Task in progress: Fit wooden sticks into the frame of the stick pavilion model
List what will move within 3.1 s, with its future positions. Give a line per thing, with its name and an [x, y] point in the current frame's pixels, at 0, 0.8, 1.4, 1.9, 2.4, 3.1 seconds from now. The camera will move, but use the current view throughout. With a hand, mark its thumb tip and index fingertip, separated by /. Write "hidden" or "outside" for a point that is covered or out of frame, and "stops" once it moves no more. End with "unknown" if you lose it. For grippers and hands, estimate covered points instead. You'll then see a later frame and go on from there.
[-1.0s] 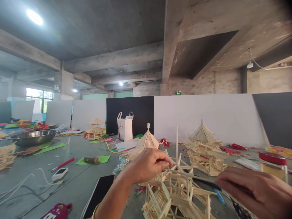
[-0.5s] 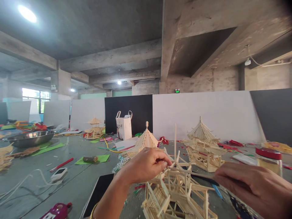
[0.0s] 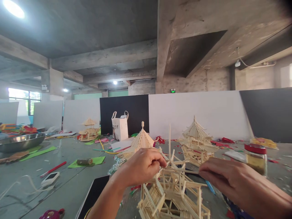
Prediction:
black metal tweezers: hidden [195, 172] [193, 171] [187, 169] [184, 167] hidden
left hand: [156, 163]/[169, 170] [162, 169]/[169, 169] stops

